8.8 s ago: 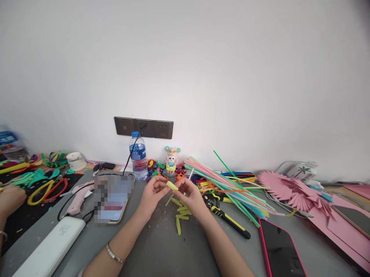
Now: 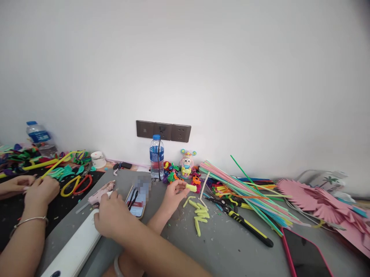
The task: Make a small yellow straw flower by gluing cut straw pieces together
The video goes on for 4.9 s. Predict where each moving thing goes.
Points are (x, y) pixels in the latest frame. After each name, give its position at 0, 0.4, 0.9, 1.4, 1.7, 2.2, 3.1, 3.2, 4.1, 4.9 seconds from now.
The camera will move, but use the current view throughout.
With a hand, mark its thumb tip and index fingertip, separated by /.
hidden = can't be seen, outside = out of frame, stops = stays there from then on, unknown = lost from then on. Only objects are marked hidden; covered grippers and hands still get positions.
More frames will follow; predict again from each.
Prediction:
yellow straw piece: hidden hidden hidden (201, 180) (199, 181) (192, 185) (190, 186) stops

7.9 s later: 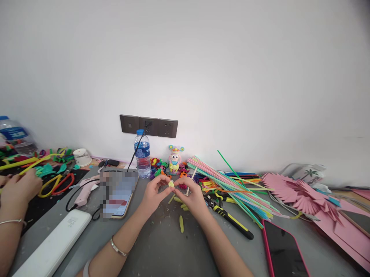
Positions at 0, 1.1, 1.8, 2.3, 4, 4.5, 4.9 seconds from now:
pink hot glue gun: (85, 192) (85, 192) (85, 192) (85, 192) hidden (85, 168) (166, 176)
left hand: (172, 187)/(170, 185) (172, 185)/(172, 184) (174, 186)/(172, 182) (174, 187)/(172, 184) (57, 169)/(61, 184) (172, 181)/(169, 178) unknown
right hand: (173, 188)/(174, 188) (177, 186)/(177, 186) stops

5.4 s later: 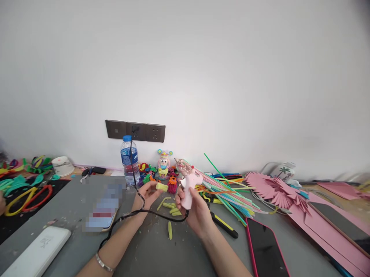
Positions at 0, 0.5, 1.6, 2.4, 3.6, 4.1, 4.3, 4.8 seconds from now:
pink hot glue gun: (190, 182) (185, 186) (178, 189) stops
yellow straw piece: (162, 187) (153, 182) (152, 184) stops
yellow straw piece: (162, 185) (154, 180) (152, 183) (153, 182) (153, 182) (153, 181) stops
left hand: (163, 189)/(160, 186) (157, 183)/(154, 181) (156, 184)/(155, 182) (155, 184)/(152, 181) (155, 184)/(153, 181) (155, 184)/(152, 182) (155, 183)/(152, 181) (152, 183)/(149, 180)
right hand: (190, 185)/(184, 193) (180, 192)/(177, 199) (174, 196)/(171, 205) (175, 195)/(173, 204) (174, 197)/(174, 206) (174, 197)/(173, 205) (175, 196)/(174, 205) (176, 194)/(175, 202)

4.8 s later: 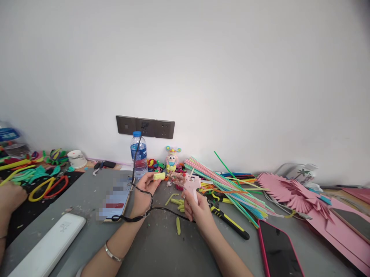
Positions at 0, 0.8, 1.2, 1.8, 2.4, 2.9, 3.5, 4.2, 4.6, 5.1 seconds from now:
pink hot glue gun: (190, 185) (193, 186) (157, 173) (61, 191) (67, 204) (67, 204) hidden hidden hidden hidden
yellow straw piece: (159, 176) (163, 178) (166, 182) (171, 188) (169, 182) (170, 183) (175, 190) stops
yellow straw piece: (160, 175) (164, 177) (167, 181) (171, 187) (169, 180) (170, 181) (176, 188) stops
yellow straw piece: (178, 225) (178, 225) (178, 225) (178, 225) (181, 215) (183, 206) (182, 187) (178, 189) stops
right hand: (185, 190)/(183, 199) (188, 190)/(182, 196) (161, 188)/(157, 194) (58, 210)/(76, 184) (159, 240)/(156, 239) (191, 208)/(187, 212) (183, 185)/(184, 189) (179, 188)/(181, 191) (179, 189)/(180, 193) (183, 189)/(181, 191)

